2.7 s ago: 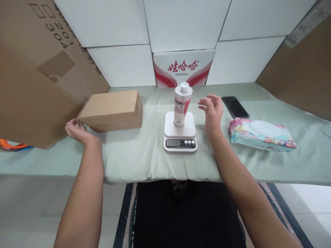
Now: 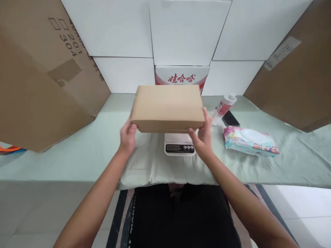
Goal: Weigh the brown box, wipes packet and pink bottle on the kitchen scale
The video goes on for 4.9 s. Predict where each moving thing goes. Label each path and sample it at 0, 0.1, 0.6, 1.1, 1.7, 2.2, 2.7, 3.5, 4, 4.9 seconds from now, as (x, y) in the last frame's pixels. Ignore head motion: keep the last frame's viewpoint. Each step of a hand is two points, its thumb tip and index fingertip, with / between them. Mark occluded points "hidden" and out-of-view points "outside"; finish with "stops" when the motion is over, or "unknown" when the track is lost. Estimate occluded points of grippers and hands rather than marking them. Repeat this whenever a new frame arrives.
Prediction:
small brown cardboard box: (168, 108) (181, 110) (183, 117) (183, 117) (182, 117) (181, 118) (181, 118) (181, 118) (127, 117) (120, 116)
left hand: (140, 125)/(145, 117) (149, 125)/(152, 116) (158, 129)/(158, 117) (148, 125)/(145, 113) (154, 128)/(155, 121) (152, 130)/(156, 125) (156, 135)/(159, 130) (149, 127)/(153, 122) unknown
right hand: (186, 128)/(200, 107) (198, 129)/(214, 110) (202, 130)/(212, 114) (217, 128)/(216, 122) (215, 126)/(209, 124) (212, 125)/(207, 128) (211, 125)/(207, 129) (214, 133)/(206, 124) (148, 131)/(153, 118) outside

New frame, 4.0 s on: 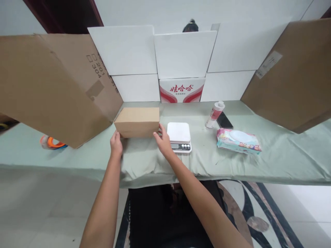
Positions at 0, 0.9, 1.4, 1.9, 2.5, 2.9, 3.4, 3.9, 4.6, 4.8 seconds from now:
pack of wet wipes: (238, 141) (238, 141) (238, 141) (238, 141) (239, 141) (199, 126) (179, 124) stops
right hand: (153, 132)/(157, 122) (302, 185)/(306, 179) (261, 153)/(265, 148) (256, 154)/(259, 148) (247, 151)/(252, 143) (207, 135)/(220, 123) (188, 126)/(192, 117) (197, 124)/(199, 117) (196, 123)/(195, 117) (196, 123)/(195, 117)

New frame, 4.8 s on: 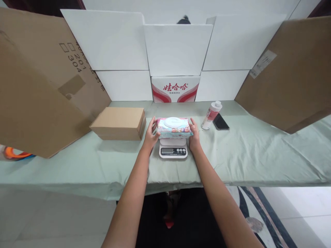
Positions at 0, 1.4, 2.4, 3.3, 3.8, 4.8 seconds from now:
pink and white bottle: (212, 115) (212, 115) (212, 115) (211, 113) (177, 118) (176, 118)
pack of wet wipes: (174, 127) (173, 127) (224, 139) (235, 144) stops
left hand: (158, 133)/(155, 117) (160, 134)/(158, 118) (218, 149)/(209, 125) (211, 195)/(209, 193) (211, 199)/(212, 197) (209, 195)/(211, 194)
right hand: (192, 125)/(191, 118) (183, 128)/(185, 119) (227, 145)/(234, 131) (202, 113)/(213, 110) (171, 125)/(175, 116) (179, 121)/(181, 111)

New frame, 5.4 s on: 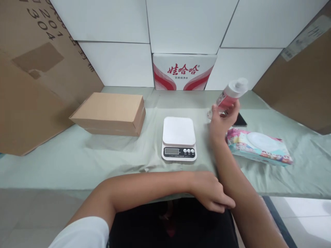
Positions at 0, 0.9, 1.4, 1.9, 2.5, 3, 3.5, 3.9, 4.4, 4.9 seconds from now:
small brown cardboard box: (109, 114) (109, 114) (107, 114) (183, 111) (184, 116) stops
pink and white bottle: (227, 100) (237, 108) stops
left hand: (223, 210)/(225, 206) (225, 202)/(222, 197) (60, 116)/(72, 119) (156, 123)/(147, 109) (156, 130)/(148, 116) (150, 129)/(145, 114) (134, 111)/(131, 122) (135, 109)/(131, 122) (135, 109)/(132, 121) (147, 113)/(148, 119)
right hand: (213, 106)/(231, 98) (217, 108)/(243, 91) (116, 129)/(137, 105) (207, 125)/(219, 106) (217, 129)/(214, 115) (226, 128)/(223, 112) (224, 115)/(220, 125) (214, 119)/(217, 127) (215, 119)/(217, 127) (227, 121)/(216, 117)

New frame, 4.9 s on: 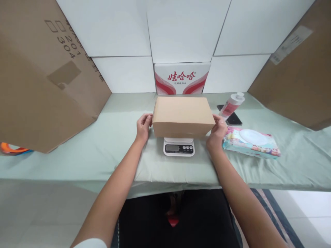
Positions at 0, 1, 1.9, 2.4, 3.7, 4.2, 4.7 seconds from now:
small brown cardboard box: (183, 117) (118, 118) stops
pack of wet wipes: (251, 142) (251, 142) (253, 142) (183, 122) (179, 124) stops
left hand: (151, 115)/(152, 120) (112, 135)/(96, 124) (240, 154)/(236, 123) (175, 134)/(165, 109) (164, 134)/(160, 111) stops
right hand: (219, 120)/(210, 116) (183, 139)/(185, 122) (268, 148)/(267, 140) (197, 125)/(202, 107) (217, 115)/(206, 112) (214, 115)/(203, 116) (212, 116)/(202, 117)

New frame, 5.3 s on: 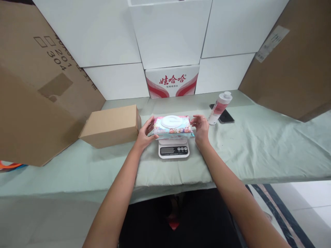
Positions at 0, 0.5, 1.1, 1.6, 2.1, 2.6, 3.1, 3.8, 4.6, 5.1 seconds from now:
pink and white bottle: (220, 108) (220, 108) (220, 108) (220, 108) (220, 108) (220, 108) (220, 108) (220, 108) (219, 108) (198, 100)
pack of wet wipes: (173, 127) (173, 127) (173, 127) (172, 127) (172, 126) (172, 126) (172, 127) (223, 143) (253, 145) (253, 145)
right hand: (202, 116)/(194, 118) (202, 115)/(194, 118) (201, 115)/(194, 118) (199, 116)/(193, 118) (191, 122)/(188, 117) (187, 126)/(186, 117) (179, 131)/(185, 115) (239, 150)/(246, 131) (213, 108)/(223, 102) (190, 110)/(197, 104)

